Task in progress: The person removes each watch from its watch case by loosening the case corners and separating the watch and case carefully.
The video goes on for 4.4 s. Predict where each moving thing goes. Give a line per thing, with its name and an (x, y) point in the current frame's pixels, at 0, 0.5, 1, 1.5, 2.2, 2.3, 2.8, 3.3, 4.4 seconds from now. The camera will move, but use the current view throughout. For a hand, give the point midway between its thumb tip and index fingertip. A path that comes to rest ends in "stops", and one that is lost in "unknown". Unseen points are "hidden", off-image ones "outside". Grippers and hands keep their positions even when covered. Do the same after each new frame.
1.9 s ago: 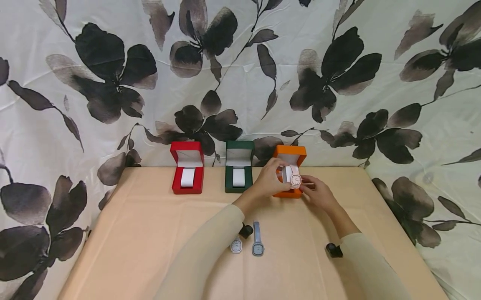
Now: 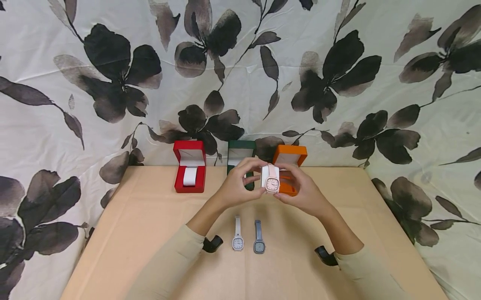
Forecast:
pink wristwatch: (272, 182) (258, 187) (255, 193) (252, 193) (252, 193) (251, 193) (253, 193) (254, 196) (255, 197)
white watch pillow: (269, 178) (255, 182) (253, 188) stops
left hand: (273, 177) (258, 183) (255, 189) (252, 189) (253, 188) (253, 188) (253, 188) stops
right hand: (281, 181) (266, 185) (263, 189) (260, 190) (259, 189) (259, 188) (258, 189) stops

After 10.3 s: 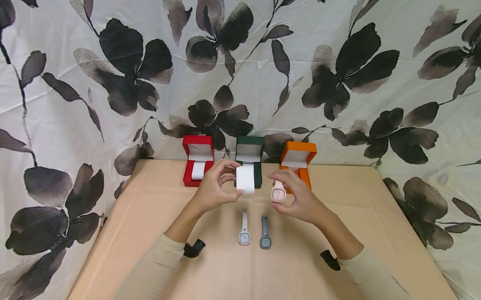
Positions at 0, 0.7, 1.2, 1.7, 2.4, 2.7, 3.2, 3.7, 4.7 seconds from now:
pink wristwatch: (278, 193) (286, 205) (285, 216) (282, 226) (282, 233) (281, 237) stops
white watch pillow: (245, 179) (243, 180) (244, 181) (244, 182) (245, 182) (245, 181) (243, 181) (246, 182) (255, 182)
left hand: (246, 179) (244, 179) (245, 180) (245, 180) (245, 180) (245, 180) (244, 180) (247, 181) (257, 181)
right hand: (276, 191) (285, 204) (284, 215) (281, 225) (280, 232) (281, 237) (282, 239) (283, 234) (293, 215)

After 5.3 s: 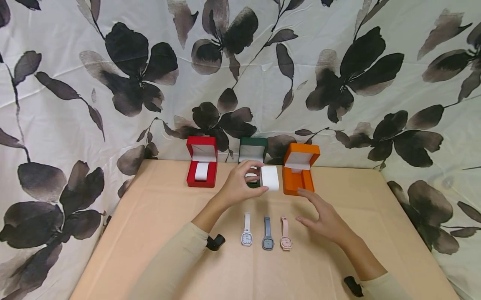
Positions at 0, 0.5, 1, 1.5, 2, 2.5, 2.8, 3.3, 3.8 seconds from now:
white watch pillow: (270, 178) (281, 176) (289, 173) (294, 174) (299, 171) (300, 171) stops
left hand: (271, 178) (282, 175) (291, 172) (297, 173) (303, 170) (303, 170) (303, 170) (303, 172) (305, 174)
right hand: (303, 206) (309, 200) (318, 195) (321, 190) (324, 186) stops

